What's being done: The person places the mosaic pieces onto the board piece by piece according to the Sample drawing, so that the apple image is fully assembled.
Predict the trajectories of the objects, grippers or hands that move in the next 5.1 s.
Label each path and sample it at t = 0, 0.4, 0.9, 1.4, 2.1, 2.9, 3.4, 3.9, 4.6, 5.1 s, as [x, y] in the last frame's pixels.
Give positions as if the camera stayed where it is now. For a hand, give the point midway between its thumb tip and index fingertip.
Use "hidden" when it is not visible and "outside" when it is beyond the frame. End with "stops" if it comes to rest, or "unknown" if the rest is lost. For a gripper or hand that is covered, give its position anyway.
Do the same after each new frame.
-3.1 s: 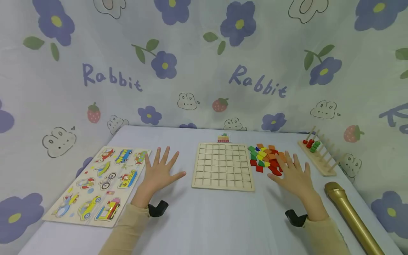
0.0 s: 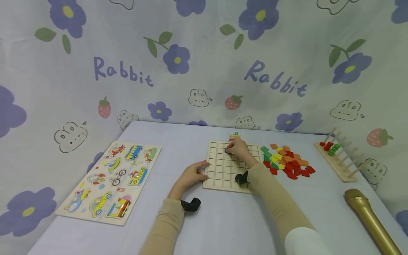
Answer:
green rounded mosaic piece: [265, 149] [265, 149] [265, 149] [264, 149] [235, 146] stops
green square mosaic piece: [266, 159] [266, 159] [266, 159] [266, 159] [266, 159] [266, 159] [266, 148] [245, 145] [242, 147] [242, 147]
right hand: [223, 150] [249, 145] [266, 160] [259, 154] [232, 145] [263, 150] [261, 146] [244, 143] [242, 142] [270, 158]

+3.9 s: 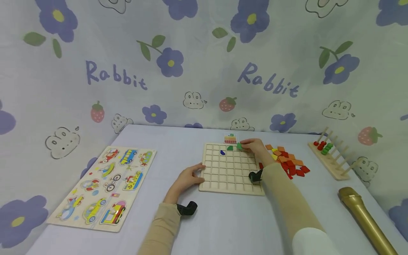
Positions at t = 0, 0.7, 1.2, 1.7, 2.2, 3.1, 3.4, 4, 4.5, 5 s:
green rounded mosaic piece: [270, 166] [270, 166] [270, 166] [270, 165] [256, 157] [237, 153] stops
green rounded mosaic piece: [263, 155] [263, 155] [263, 155] [263, 155] [263, 155] [263, 155] [263, 155] [263, 155] [264, 155] [253, 151]
right hand: [239, 144] [237, 143] [265, 158] [266, 167] [253, 155] [236, 151] [236, 151] [259, 150] [261, 155] [251, 149]

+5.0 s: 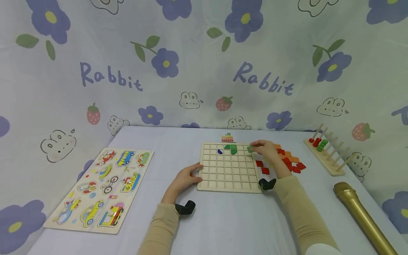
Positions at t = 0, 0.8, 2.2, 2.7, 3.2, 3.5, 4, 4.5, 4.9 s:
green rounded mosaic piece: [250, 149] [227, 151] stops
yellow square mosaic piece: hidden hidden [273, 162] [272, 163] [271, 159] [263, 154] [229, 149] [207, 152] [206, 156]
right hand: [248, 148] [226, 150] [269, 158] [270, 166] [268, 160] [261, 154] [226, 145] [204, 152] [203, 156]

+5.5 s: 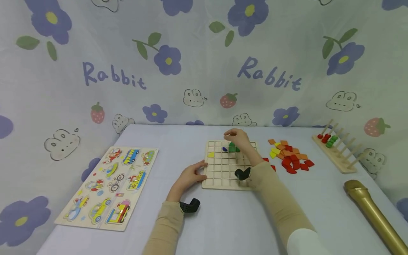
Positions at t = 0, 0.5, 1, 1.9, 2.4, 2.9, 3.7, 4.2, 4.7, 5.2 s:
yellow square mosaic piece: [276, 151] [276, 151] [276, 151] [265, 148] [229, 150] [219, 153] stops
right hand: [221, 137] [267, 134] [273, 151] [261, 149] [225, 150] [217, 152] [217, 156] [225, 150] [263, 149] [268, 156]

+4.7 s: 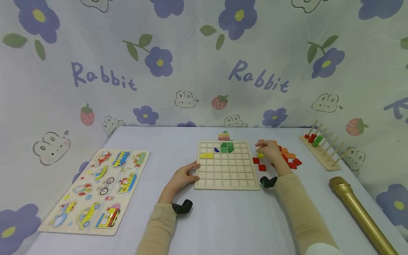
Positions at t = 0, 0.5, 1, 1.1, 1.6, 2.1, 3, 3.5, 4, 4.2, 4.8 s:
yellow square mosaic piece: [260, 155] [260, 155] [259, 150] [254, 147] [219, 153] [215, 155] stops
yellow square mosaic piece: [265, 150] [265, 150] [265, 150] [265, 150] [265, 150] [265, 150] [265, 150] [265, 150] [265, 151] [262, 150] [228, 153]
right hand: [254, 149] [258, 156] [257, 150] [251, 147] [217, 153] [214, 156] [239, 148] [263, 150] [263, 153] [259, 150] [224, 152]

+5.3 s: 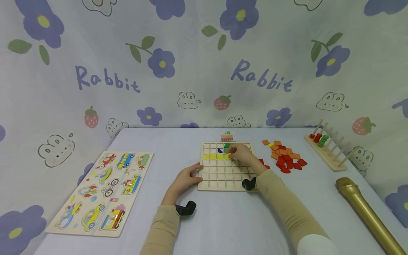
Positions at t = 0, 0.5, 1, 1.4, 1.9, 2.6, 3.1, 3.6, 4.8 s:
yellow square mosaic piece: [271, 145] [271, 145] [271, 145] [271, 145] [272, 145] [271, 146] [255, 147] [241, 152] [235, 156]
right hand: [224, 156] [226, 157] [252, 143] [270, 145] [269, 146] [269, 148] [251, 148] [239, 151] [239, 150]

